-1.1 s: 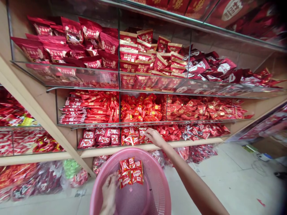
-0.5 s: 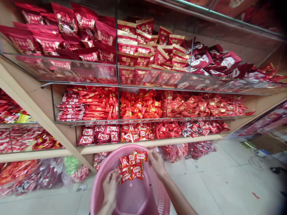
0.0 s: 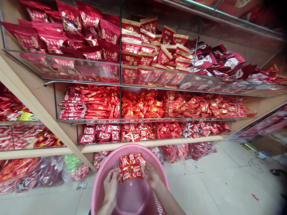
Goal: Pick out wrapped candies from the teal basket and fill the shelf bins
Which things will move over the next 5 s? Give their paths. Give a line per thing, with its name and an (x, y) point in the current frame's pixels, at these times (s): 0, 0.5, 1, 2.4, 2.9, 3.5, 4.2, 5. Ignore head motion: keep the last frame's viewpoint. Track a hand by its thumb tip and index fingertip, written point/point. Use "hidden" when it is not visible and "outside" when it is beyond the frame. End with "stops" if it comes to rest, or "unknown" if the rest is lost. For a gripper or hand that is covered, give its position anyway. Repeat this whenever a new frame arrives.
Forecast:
red and white wrapped candy: hidden hidden hidden (157, 136) (140, 159) (137, 162) stops
left hand: (118, 170)/(118, 169) (118, 170)/(118, 169) (119, 169)/(119, 168) (98, 167)/(100, 165) stops
right hand: (145, 163)/(148, 164) (141, 167)/(143, 167) (146, 168)/(147, 169) (161, 139)/(161, 146) (145, 158)/(148, 167) (141, 162)/(143, 170) (138, 162)/(140, 169) (137, 144)/(138, 146)

